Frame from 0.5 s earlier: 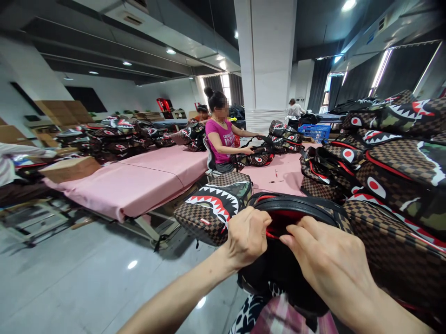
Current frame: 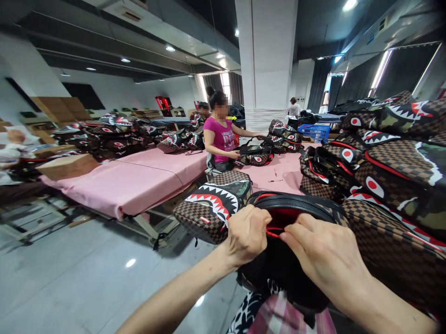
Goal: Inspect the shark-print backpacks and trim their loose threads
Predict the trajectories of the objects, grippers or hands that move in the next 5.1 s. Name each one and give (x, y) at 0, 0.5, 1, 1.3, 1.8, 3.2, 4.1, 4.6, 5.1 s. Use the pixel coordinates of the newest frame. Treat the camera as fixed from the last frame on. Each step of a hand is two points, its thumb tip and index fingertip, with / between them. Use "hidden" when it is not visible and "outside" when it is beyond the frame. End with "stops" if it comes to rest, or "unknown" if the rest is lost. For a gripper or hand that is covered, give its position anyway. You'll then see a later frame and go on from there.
checkered camo shark-print backpack: (291, 256) (289, 243) (294, 237) (293, 244) (302, 239) (306, 237) (307, 248) (285, 276) (280, 266)
small black thread snips: hidden hidden (319, 186) (314, 188) (321, 178) (372, 264) (371, 255) (370, 252) (330, 256)
left hand: (264, 219)/(270, 225) (222, 210)/(219, 213) (301, 230)/(299, 219) (313, 257)/(298, 252) (297, 212)/(280, 223) (280, 198)/(279, 187) (252, 274)/(251, 232) (236, 208)/(245, 218) (251, 234)/(252, 231)
right hand: (288, 229)/(291, 238) (294, 218)/(291, 213) (312, 189)/(304, 180) (309, 194)/(297, 189) (313, 188)/(303, 182) (357, 251)/(354, 239) (366, 234)/(367, 236) (353, 239)/(358, 257) (324, 252)/(325, 251)

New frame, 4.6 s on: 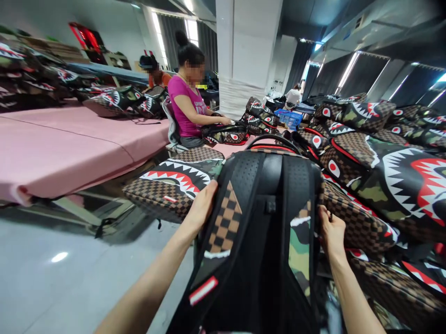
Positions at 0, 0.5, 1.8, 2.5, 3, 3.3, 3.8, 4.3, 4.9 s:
checkered camo shark-print backpack: (261, 241) (253, 235) (256, 232) stops
small black thread snips: (329, 216) (295, 224) (280, 236) (268, 227) (257, 221) (256, 220) (255, 220) (255, 223) (256, 218)
left hand: (214, 182)/(223, 193) (226, 210)/(227, 208) (240, 236)/(243, 233) (246, 210)/(249, 218) (247, 210)/(248, 216) (247, 211)/(248, 217) (245, 212)/(247, 217) (246, 213)/(247, 218) (244, 213)/(250, 214)
right hand: (318, 208)/(319, 221) (291, 221)/(291, 220) (275, 233)/(274, 226) (262, 225)/(260, 224) (259, 224)/(259, 222) (258, 223)/(258, 222) (257, 222)/(256, 221) (254, 223)/(253, 221) (256, 220)/(254, 218)

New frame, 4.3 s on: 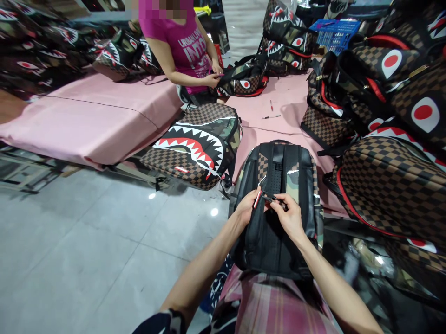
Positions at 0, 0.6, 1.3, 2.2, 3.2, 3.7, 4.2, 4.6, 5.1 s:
left hand: (264, 187)/(264, 194) (262, 186)/(268, 190) (265, 187)/(267, 193) (267, 185)/(269, 193) (270, 187)/(271, 188) (270, 188)/(271, 187) (271, 188)/(272, 187) (271, 188)/(272, 186) (268, 189)/(270, 190)
right hand: (272, 202)/(272, 198) (275, 198)/(273, 196) (273, 200)/(274, 197) (285, 201)/(280, 198) (290, 206)/(288, 204) (286, 207)/(285, 203) (287, 206)/(288, 208) (288, 207)/(286, 204) (267, 202)/(271, 208)

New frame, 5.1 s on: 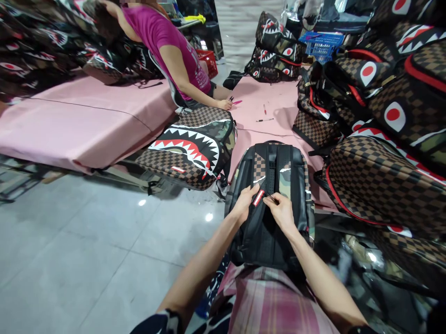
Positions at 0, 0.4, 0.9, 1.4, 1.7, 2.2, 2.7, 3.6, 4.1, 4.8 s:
checkered camo shark-print backpack: (270, 204) (269, 205) (269, 206) (270, 205) (269, 205) (268, 209) (267, 204) (278, 177) (272, 169) (270, 174)
small black thread snips: (273, 199) (361, 237) (304, 213) (306, 213) (305, 210) (307, 212) (312, 170) (329, 184) (310, 152) (300, 145)
left hand: (261, 184)/(264, 186) (240, 209)/(249, 219) (243, 223)/(239, 210) (244, 227)/(244, 214) (243, 232)/(246, 213) (241, 237)/(246, 214) (241, 157)/(241, 153) (309, 131)/(302, 137) (294, 134)/(294, 136) (286, 142)/(287, 143)
right hand: (261, 197)/(265, 203) (351, 233)/(355, 225) (291, 214)/(290, 213) (290, 217)/(293, 215) (292, 218)/(295, 214) (291, 218)/(295, 214) (300, 172)/(302, 176) (322, 183)/(325, 180) (305, 149)/(302, 149) (303, 145)/(302, 147)

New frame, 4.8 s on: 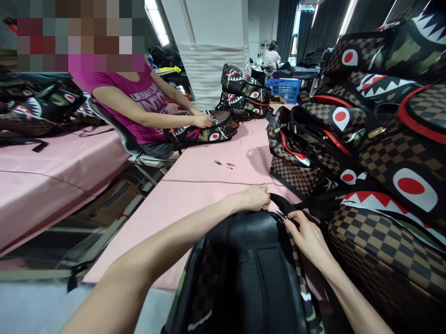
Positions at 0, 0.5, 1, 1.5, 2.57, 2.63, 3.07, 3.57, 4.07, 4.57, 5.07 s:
checkered camo shark-print backpack: (244, 276) (249, 274) (248, 275) (248, 277) (254, 289) (247, 291) (249, 329) outside outside outside outside
small black thread snips: (284, 217) (279, 212) (277, 213) (275, 211) (313, 234) (308, 237) (349, 326) (352, 328) outside outside outside
left hand: (264, 207)/(265, 208) (255, 208)/(262, 208) (254, 209)/(262, 210) (256, 209)/(263, 210) (279, 192)/(269, 198) (278, 193)/(268, 198) (281, 201)/(266, 201) unknown
right hand: (287, 220)/(286, 217) (277, 211)/(276, 211) (276, 212)/(275, 211) (274, 211)/(274, 213) (296, 236)/(292, 236) (296, 244)/(291, 243) outside/(317, 325) outside/(318, 324) outside outside outside

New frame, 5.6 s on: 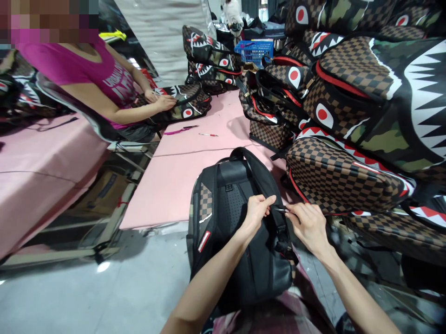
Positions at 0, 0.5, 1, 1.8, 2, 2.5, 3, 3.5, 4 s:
checkered camo shark-print backpack: (241, 230) (238, 230) (226, 226) (219, 195) (217, 195) (207, 203) (208, 246) (202, 264) (215, 252)
small black thread snips: (283, 210) (289, 219) (245, 176) (213, 143) (213, 144) (209, 173) (212, 175) (199, 225) (249, 234)
left hand: (276, 197)/(269, 206) (274, 197)/(270, 207) (180, 192)/(180, 177) (182, 157)/(184, 164) (180, 158)/(184, 164) (178, 166)/(188, 173) (159, 243)/(176, 246) (162, 267)/(181, 261) (177, 279)/(192, 273)
right hand: (288, 212)/(287, 210) (292, 223)/(291, 220) (234, 175)/(229, 180) (204, 147)/(214, 151) (204, 149)/(213, 153) (199, 170)/(204, 182) (194, 178)/(207, 184) (179, 244)/(204, 240) (233, 239)/(237, 234)

